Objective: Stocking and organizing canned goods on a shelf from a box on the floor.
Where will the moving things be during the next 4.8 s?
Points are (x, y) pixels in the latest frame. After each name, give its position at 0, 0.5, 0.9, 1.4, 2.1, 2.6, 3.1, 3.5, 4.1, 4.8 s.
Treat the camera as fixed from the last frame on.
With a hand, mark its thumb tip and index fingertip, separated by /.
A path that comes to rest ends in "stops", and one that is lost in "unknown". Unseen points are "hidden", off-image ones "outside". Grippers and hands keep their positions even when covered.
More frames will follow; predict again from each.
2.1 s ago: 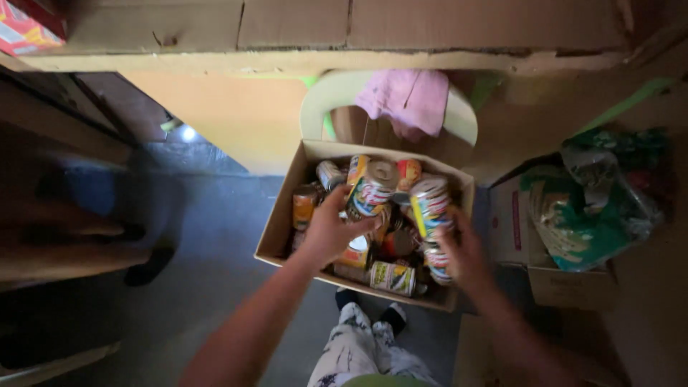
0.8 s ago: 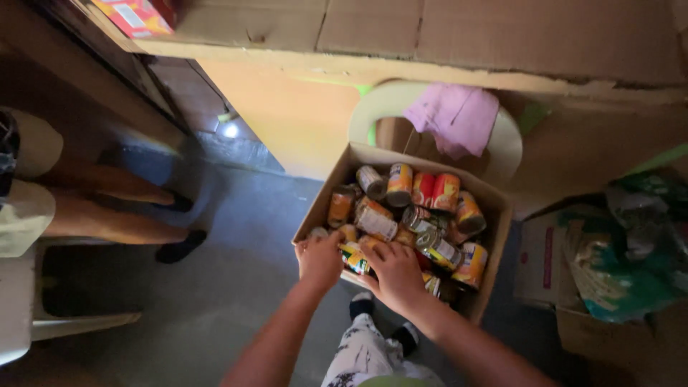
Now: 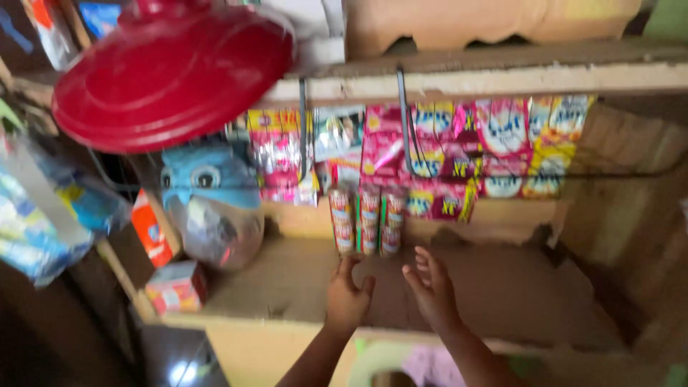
red Young's Town sardine can: (369, 207) (368, 200) (374, 197) (376, 195) (387, 205) (433, 288) outside outside stops
red Young's Town sardine can: (368, 239) (366, 230) (371, 228) (374, 223) hidden hidden outside outside outside hidden
red Young's Town sardine can: (393, 210) (391, 200) (393, 198) (404, 199) (412, 206) (469, 282) outside outside hidden hidden
red Young's Town sardine can: (390, 240) (388, 232) (389, 230) (399, 234) (408, 242) (468, 335) outside outside outside hidden
left hand: (370, 278)/(360, 256) (384, 236)/(347, 214) (378, 231)/(353, 208) (385, 228)/(353, 203) (398, 228)/(370, 214) (439, 330)/(412, 286) outside outside outside (361, 299)/(354, 280)
right hand: (404, 270)/(415, 249) (386, 237)/(409, 210) (386, 232)/(402, 213) (397, 228)/(422, 204) (403, 232)/(412, 219) (453, 316)/(464, 290) outside outside outside (382, 282)/(379, 278)

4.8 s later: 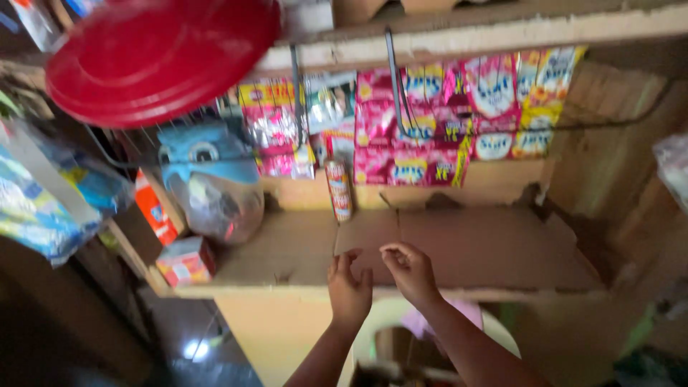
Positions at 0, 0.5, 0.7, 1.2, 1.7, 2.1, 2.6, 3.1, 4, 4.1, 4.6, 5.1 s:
red Young's Town sardine can: (338, 177) (342, 165) (349, 166) (385, 195) (441, 266) (517, 383) outside outside stops
red Young's Town sardine can: (342, 205) (347, 192) (354, 192) (385, 227) (438, 305) outside outside (485, 379) stops
left hand: (367, 270)/(359, 253) (359, 195)/(326, 187) (368, 189)/(336, 181) (393, 227)/(376, 208) (449, 323)/(419, 276) outside/(449, 367) outside/(479, 378) outside outside outside outside outside
right hand: (384, 254)/(382, 250) (387, 224)/(387, 228) (390, 227)/(389, 230) (395, 227)/(418, 205) (444, 298)/(442, 274) outside outside outside outside outside outside outside

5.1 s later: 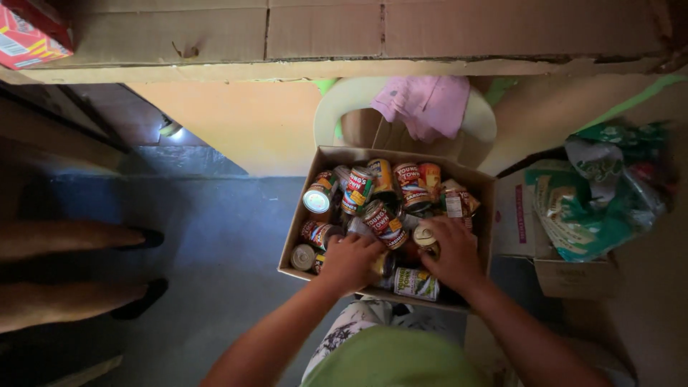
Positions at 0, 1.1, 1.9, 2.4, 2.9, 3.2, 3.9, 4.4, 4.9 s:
red Young's Town sardine can: (357, 190) (361, 191) (309, 246) (361, 147) (409, 38) (416, 49) (430, 46) (426, 54) (454, 83)
red Young's Town sardine can: (384, 225) (384, 225) (342, 229) (421, 123) (490, 41) (490, 52) outside outside outside
yellow can with blue logo: (426, 238) (420, 243) (358, 285) (358, 285) hidden hidden hidden hidden hidden
left hand: (376, 278)/(382, 250) (369, 207)/(346, 173) (303, 244)/(307, 233) (370, 158)/(356, 130) (419, 63)/(398, 20) (414, 70)/(403, 15) (432, 80)/(415, 30) (430, 80)/(412, 31) (461, 105)/(447, 60)
right hand: (420, 252)/(422, 225) (410, 265)/(428, 228) (349, 246)/(355, 217) (419, 154)/(407, 129) (454, 74)/(502, 37) (457, 85)/(502, 38) (490, 8)/outside (432, 30)/outside (462, 58)/outside

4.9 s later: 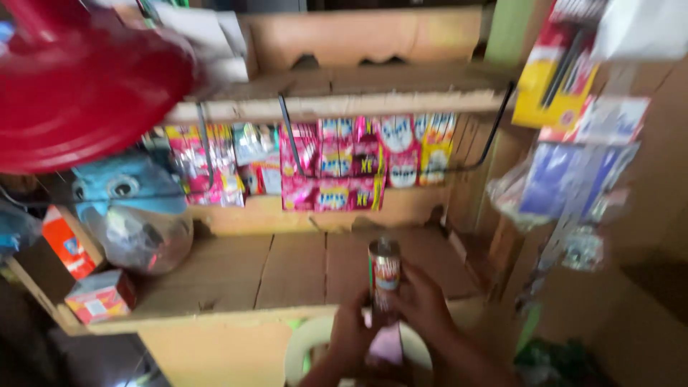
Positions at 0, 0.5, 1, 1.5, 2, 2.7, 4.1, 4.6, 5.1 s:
red Young's Town sardine can: (385, 305) (477, 253) (429, 21) (386, 45) (398, 50) (453, 42) (464, 40) (484, 29) (484, 29)
red Young's Town sardine can: (384, 264) (462, 133) outside outside outside outside outside outside outside
left hand: (392, 318)/(379, 293) (465, 265)/(434, 212) (433, 55)/(416, 30) (392, 65)/(381, 59) (402, 73)/(398, 60) (456, 65)/(448, 50) (447, 62)/(430, 25) (439, 58)/(444, 42) (415, 162)/(420, 137)
right hand: (383, 292)/(392, 259) (461, 203)/(476, 135) outside (383, 33)/outside (405, 42)/outside (481, 53)/(474, 36) (470, 70)/(463, 58) (471, 26)/(465, 22) (439, 137)/(432, 118)

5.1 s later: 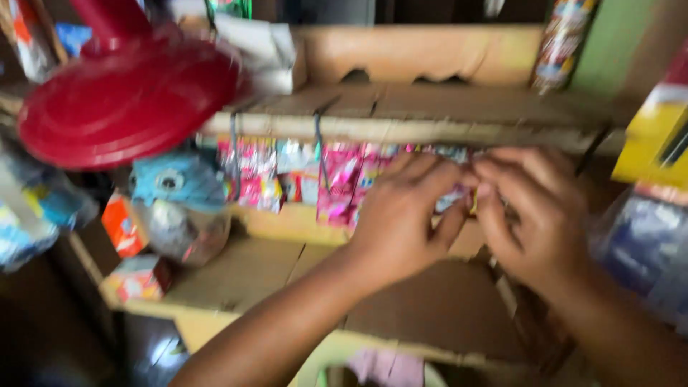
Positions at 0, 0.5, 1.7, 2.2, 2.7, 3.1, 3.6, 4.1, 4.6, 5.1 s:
red Young's Town sardine can: hidden hidden outside outside outside (428, 371) (441, 321) (443, 317) (439, 310) (401, 282)
red Young's Town sardine can: hidden hidden outside outside outside (385, 374) (380, 301) (383, 308) (388, 311) (393, 318)
left hand: (456, 203)/(464, 179) outside outside outside outside (375, 355)/(394, 358) (396, 315)/(372, 288) (374, 319)/(361, 286) (383, 333)/(380, 302) (389, 336)/(384, 303)
right hand: (486, 181)/(481, 161) outside outside outside outside (432, 362)/(418, 346) (444, 314)/(443, 299) (429, 334)/(451, 297) (431, 326)/(442, 299) (400, 302)/(404, 271)

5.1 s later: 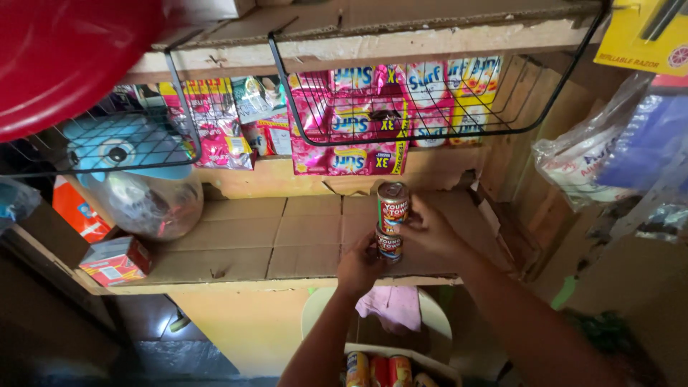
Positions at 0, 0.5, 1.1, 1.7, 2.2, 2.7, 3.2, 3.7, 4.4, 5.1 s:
red Young's Town sardine can: (393, 207) (389, 210) (446, 153) outside outside outside outside outside hidden hidden
red Young's Town sardine can: (389, 244) (390, 245) (438, 228) outside outside outside outside outside hidden hidden
left hand: (388, 261)/(378, 231) (394, 259)/(381, 234) (440, 251)/(425, 201) outside outside outside outside outside (414, 146)/(424, 118) outside
right hand: (395, 228)/(395, 197) (388, 238)/(393, 210) (444, 202)/(457, 148) outside outside outside outside outside (404, 138)/(389, 91) outside

